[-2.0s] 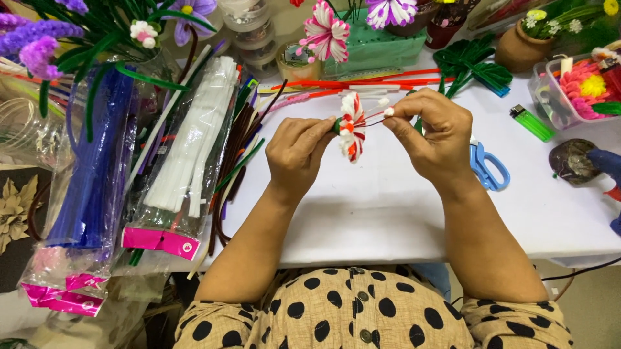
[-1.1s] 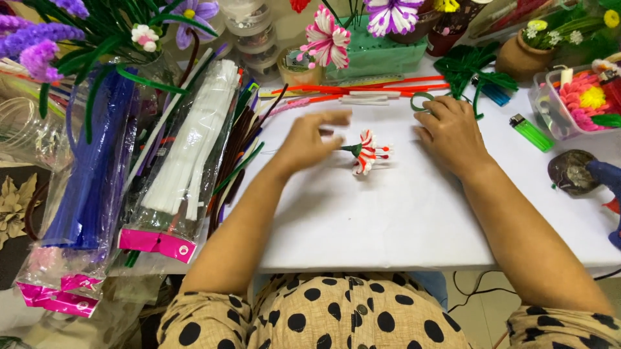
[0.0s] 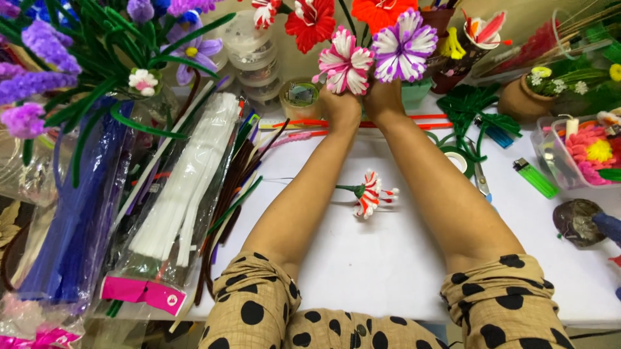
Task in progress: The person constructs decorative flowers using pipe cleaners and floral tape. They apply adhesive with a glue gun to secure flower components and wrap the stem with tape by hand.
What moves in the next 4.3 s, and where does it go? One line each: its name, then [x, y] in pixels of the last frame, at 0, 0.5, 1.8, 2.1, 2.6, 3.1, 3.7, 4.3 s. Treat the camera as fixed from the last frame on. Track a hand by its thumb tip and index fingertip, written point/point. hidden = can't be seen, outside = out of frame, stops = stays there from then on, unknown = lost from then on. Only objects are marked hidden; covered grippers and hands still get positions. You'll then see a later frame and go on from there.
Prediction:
pink-and-white pipe cleaner flower: [344, 62] [348, 57] [346, 60] [349, 44] [308, 40] [363, 100] [394, 152] [409, 158]
left hand: [354, 79]/[350, 76] [360, 71]/[353, 73] [354, 74]/[350, 82] [359, 62]/[355, 65] [319, 69]/[313, 85] [331, 97]/[329, 91] [365, 130]/[355, 118] [375, 132]/[370, 129]
right hand: [375, 68]/[372, 54] [406, 87]/[402, 72] [363, 84]/[358, 66] [359, 86]/[354, 67] [366, 90]/[366, 70] [470, 125]/[461, 116] [447, 157]/[449, 153] [467, 140]/[460, 153]

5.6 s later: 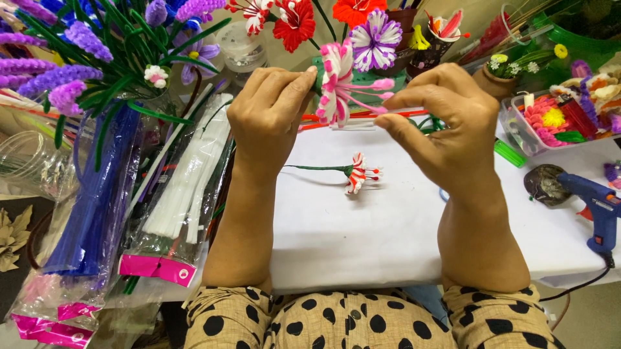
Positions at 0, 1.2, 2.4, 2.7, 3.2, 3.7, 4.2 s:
pink-and-white pipe cleaner flower: [334, 82] [164, 54] [204, 82] [324, 146] [349, 149] [370, 151] [370, 151]
red pipe cleaner flower with white stamens: [294, 23] [294, 23] [294, 23] [294, 23] [294, 23] [294, 23] [287, 34]
left hand: [313, 72]/[312, 70] [201, 61]/[198, 44] [221, 79]/[200, 83] [315, 140]/[319, 128] [336, 155]/[333, 152] [326, 118]/[330, 122] [311, 54]/[306, 55]
right hand: [375, 110]/[390, 102] [320, 138]/[319, 132] [396, 87]/[388, 75] [562, 68]/[535, 60] [544, 64]/[520, 66] [554, 72]/[539, 51] [496, 95]/[483, 79]

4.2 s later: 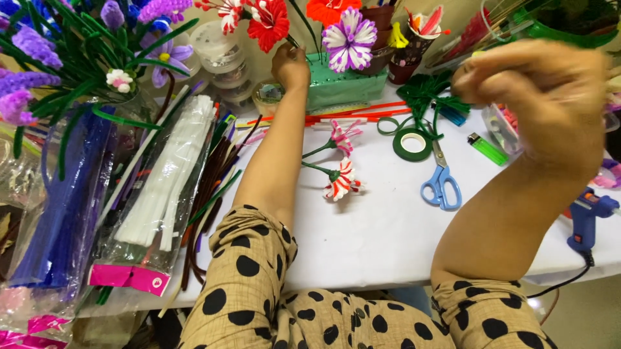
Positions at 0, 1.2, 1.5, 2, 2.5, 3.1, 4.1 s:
red pipe cleaner flower with white stamens: [268, 23] [284, 23] [280, 25] [252, 36] hidden [295, 130] [305, 160]
left hand: [300, 46]/[295, 47] [302, 30]/[302, 38] [285, 15]/[289, 20] [306, 71]/[310, 74] [319, 83]/[311, 73] [310, 85]/[308, 81] [344, 139]/[343, 128]
right hand: [477, 80]/[464, 64] [333, 109]/[311, 81] [342, 104]/[312, 78] [330, 103]/[323, 101] [317, 138]/[312, 137] [399, 107]/[408, 99] [362, 139]/[364, 122]

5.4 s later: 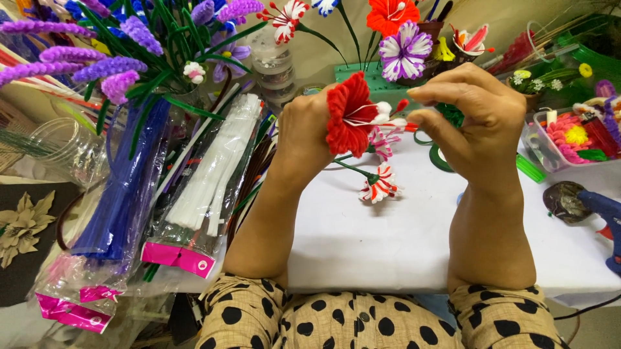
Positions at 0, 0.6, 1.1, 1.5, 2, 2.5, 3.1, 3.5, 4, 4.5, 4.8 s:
red pipe cleaner flower with white stamens: [348, 115] [352, 116] [345, 111] [343, 110] [344, 110] [345, 110] [356, 120] [362, 126] stops
left hand: [361, 124]/[341, 108] [339, 91]/[331, 108] [336, 83]/[321, 105] [343, 79]/[320, 104] [343, 83]/[320, 103] [338, 82]/[320, 105] [359, 92]/[331, 109] [360, 95]/[339, 113] [369, 99]/[340, 113] [336, 94]/[332, 111] [337, 96]/[336, 112]
right hand: [404, 116]/[412, 94] [404, 112]/[410, 121] [384, 119]/[388, 108] [371, 124]/[382, 113] [369, 123]/[376, 126] [389, 120]/[407, 110] [391, 120]/[387, 123] [397, 125]/[392, 127] [388, 116]/[397, 106] [385, 117]/[394, 119] [386, 123]/[394, 126]

